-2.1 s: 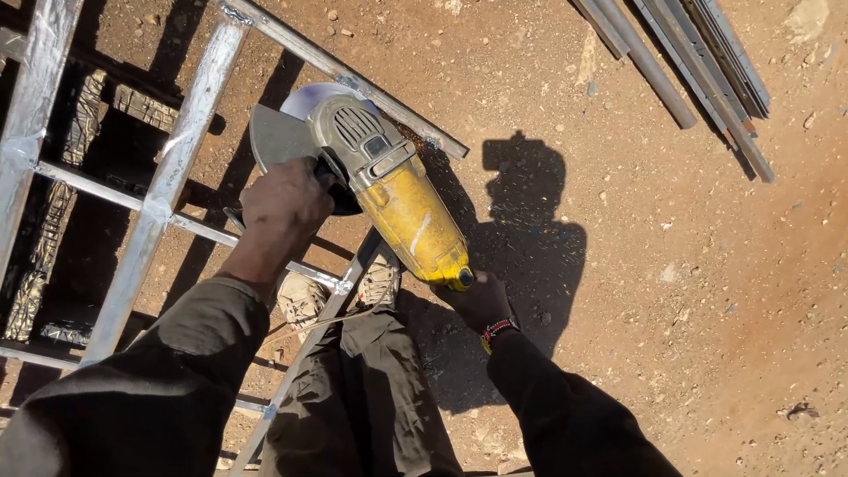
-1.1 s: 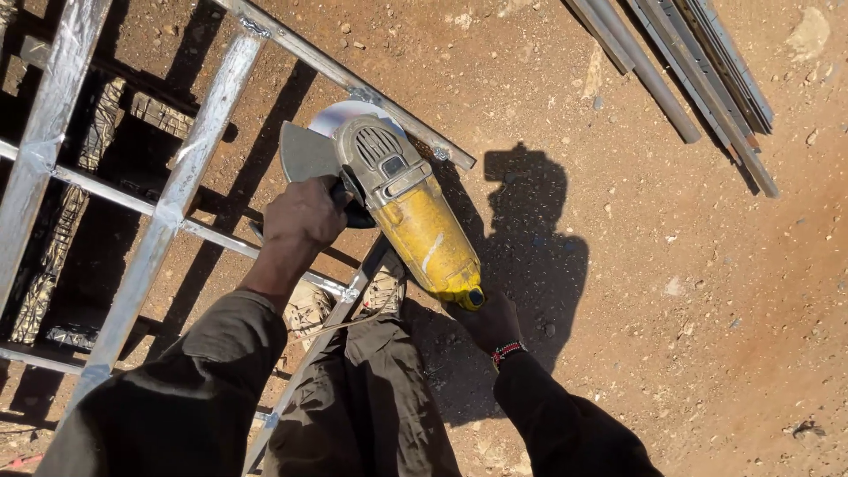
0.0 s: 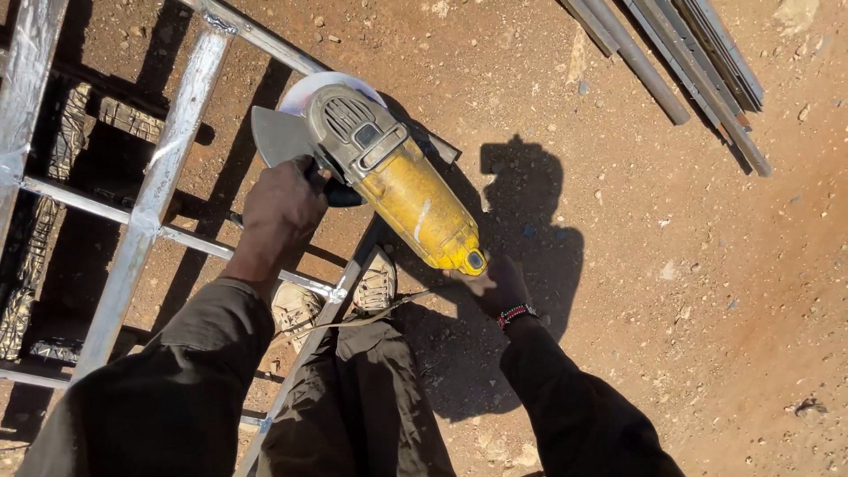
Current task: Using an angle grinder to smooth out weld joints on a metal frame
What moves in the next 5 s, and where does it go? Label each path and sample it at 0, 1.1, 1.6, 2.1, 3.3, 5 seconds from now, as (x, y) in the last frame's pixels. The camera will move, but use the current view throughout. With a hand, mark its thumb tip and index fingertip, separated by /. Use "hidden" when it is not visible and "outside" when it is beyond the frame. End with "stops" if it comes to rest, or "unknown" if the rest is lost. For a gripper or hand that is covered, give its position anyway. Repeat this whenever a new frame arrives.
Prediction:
yellow angle grinder: (388, 179) (446, 240) (463, 234) (461, 233) (463, 235) (460, 225)
left hand: (321, 179)/(316, 168) (396, 242)/(382, 231) (414, 243)/(397, 232) (411, 235)/(398, 223) (416, 238)/(406, 220) (412, 219)/(412, 223)
right hand: (447, 276)/(462, 269) (499, 324)/(510, 317) (519, 325)/(532, 320) (506, 323)/(520, 318) (508, 327)/(523, 322) unknown

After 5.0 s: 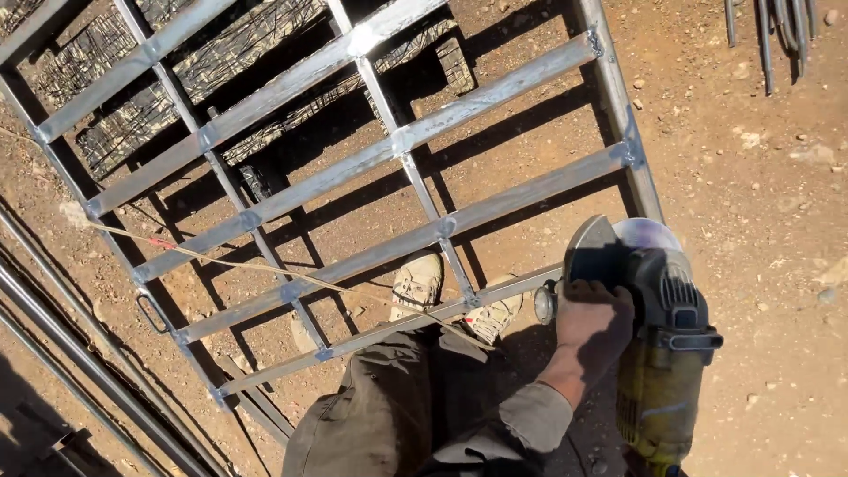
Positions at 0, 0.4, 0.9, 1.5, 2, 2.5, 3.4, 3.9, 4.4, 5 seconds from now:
yellow angle grinder: (659, 347) (650, 323) (605, 142) (565, 155) (600, 126) (602, 119) (576, 115) (587, 132) (580, 137) (580, 145)
left hand: (609, 305)/(606, 309) (601, 284)/(598, 285) (528, 128)/(533, 118) (508, 119)/(501, 114) (526, 110)/(515, 102) (525, 91)/(512, 90) (505, 90)/(495, 93) (516, 93)/(501, 104) (518, 102)/(505, 109) (521, 113)/(507, 121)

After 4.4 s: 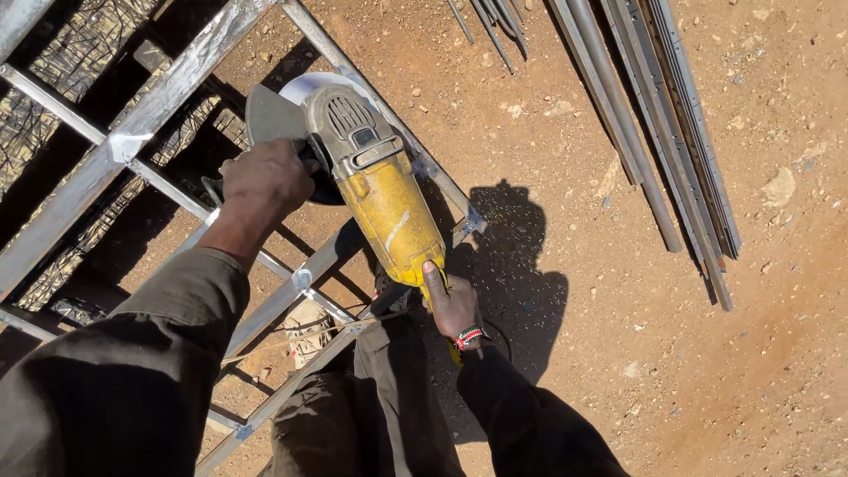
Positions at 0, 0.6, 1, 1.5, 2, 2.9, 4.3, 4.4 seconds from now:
yellow angle grinder: (372, 178) (376, 183) (386, 193) (370, 183) (313, 64) (279, 69) stops
left hand: (306, 169)/(302, 171) (312, 178)/(308, 183) (320, 194)/(312, 192) (311, 196)/(304, 196) (241, 58)/(231, 45) (192, 80)/(188, 63) (191, 76)/(180, 88) (203, 82)/(196, 71)
right hand: (431, 259)/(425, 297) (436, 266)/(426, 302) (439, 275)/(434, 310) (439, 258)/(449, 289) (390, 166)/(412, 189) (349, 166)/(375, 194) (350, 185)/(370, 204) (345, 185)/(374, 208)

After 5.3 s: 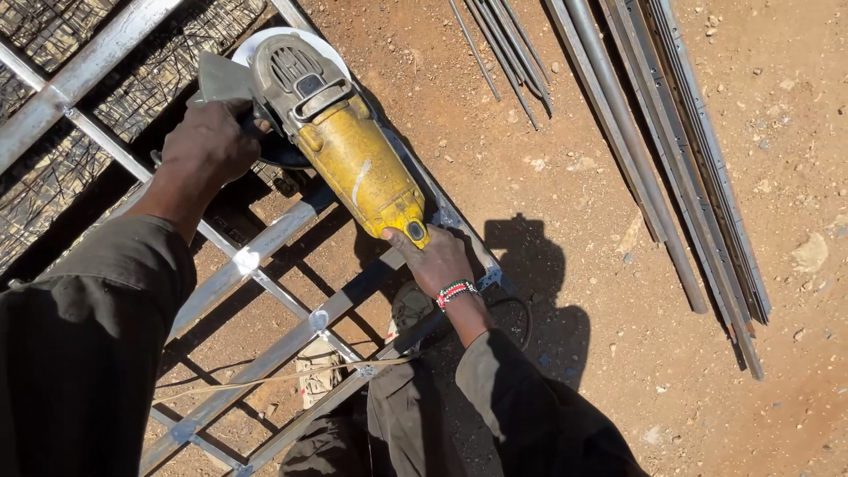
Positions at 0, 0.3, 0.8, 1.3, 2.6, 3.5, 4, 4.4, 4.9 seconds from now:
yellow angle grinder: (331, 130) (326, 125) (320, 108) (324, 145) (199, 13) outside outside outside (202, 5)
left hand: (250, 145)/(249, 119) (253, 139)/(246, 119) (255, 130)/(250, 115) (261, 160)/(258, 146) (102, 0)/(119, 9) outside outside outside outside
right hand: (379, 229)/(407, 249) (388, 223)/(413, 242) (391, 199)/(422, 216) (394, 240)/(423, 247) (273, 129)/(315, 163) (264, 113)/(302, 151) (253, 98)/(297, 136) (266, 111)/(309, 149) (262, 131)/(301, 168)

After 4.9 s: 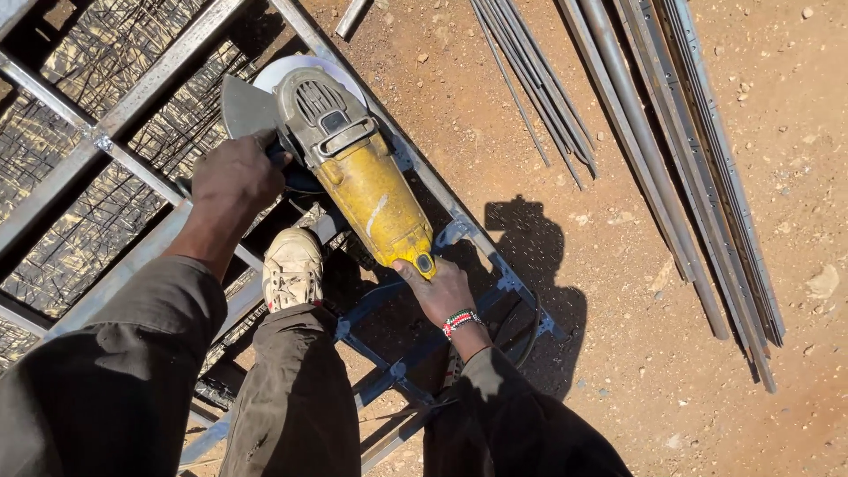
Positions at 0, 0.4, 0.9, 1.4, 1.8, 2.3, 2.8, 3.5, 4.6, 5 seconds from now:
yellow angle grinder: (348, 162) (349, 171) (352, 168) (369, 158) (346, 186) (256, 265) (242, 271) (272, 274) (263, 252) (282, 244)
left hand: (286, 164)/(282, 149) (273, 174)/(275, 167) (270, 172)/(280, 163) (303, 169)/(298, 155) (298, 219)/(282, 212) (237, 304)/(229, 301) (239, 314)/(231, 311) (253, 310)/(242, 305) (245, 292)/(238, 284) (253, 284)/(246, 277)
right hand: (396, 260)/(418, 279) (403, 268)/(421, 289) (401, 267)/(419, 286) (426, 250)/(451, 268) (433, 247)/(463, 243) (366, 275)/(413, 264) (349, 291)/(392, 275) (363, 290)/(404, 270) (367, 277)/(404, 259) (385, 274)/(426, 266)

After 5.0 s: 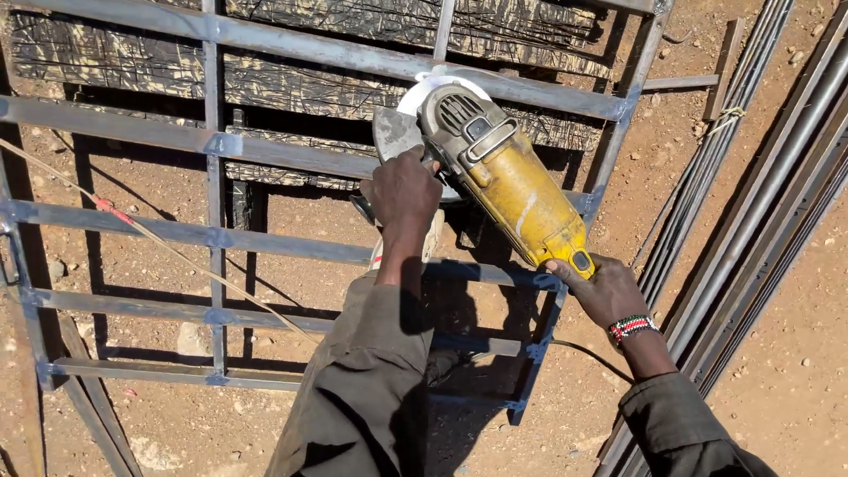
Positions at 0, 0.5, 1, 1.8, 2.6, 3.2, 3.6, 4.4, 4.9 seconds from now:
yellow angle grinder: (493, 168) (489, 160) (478, 156) (505, 473) outside (679, 364) (797, 211) (719, 154) (750, 72)
left hand: (430, 169)/(419, 157) (425, 156)/(415, 144) (417, 146)/(405, 136) (493, 449)/(486, 450) outside (507, 326)/(494, 325) (524, 167)/(506, 168) (661, 167)/(632, 179) (688, 85)/(652, 98)
right hand: (549, 268)/(572, 290) (536, 262)/(559, 287) (520, 265)/(534, 286) outside unknown

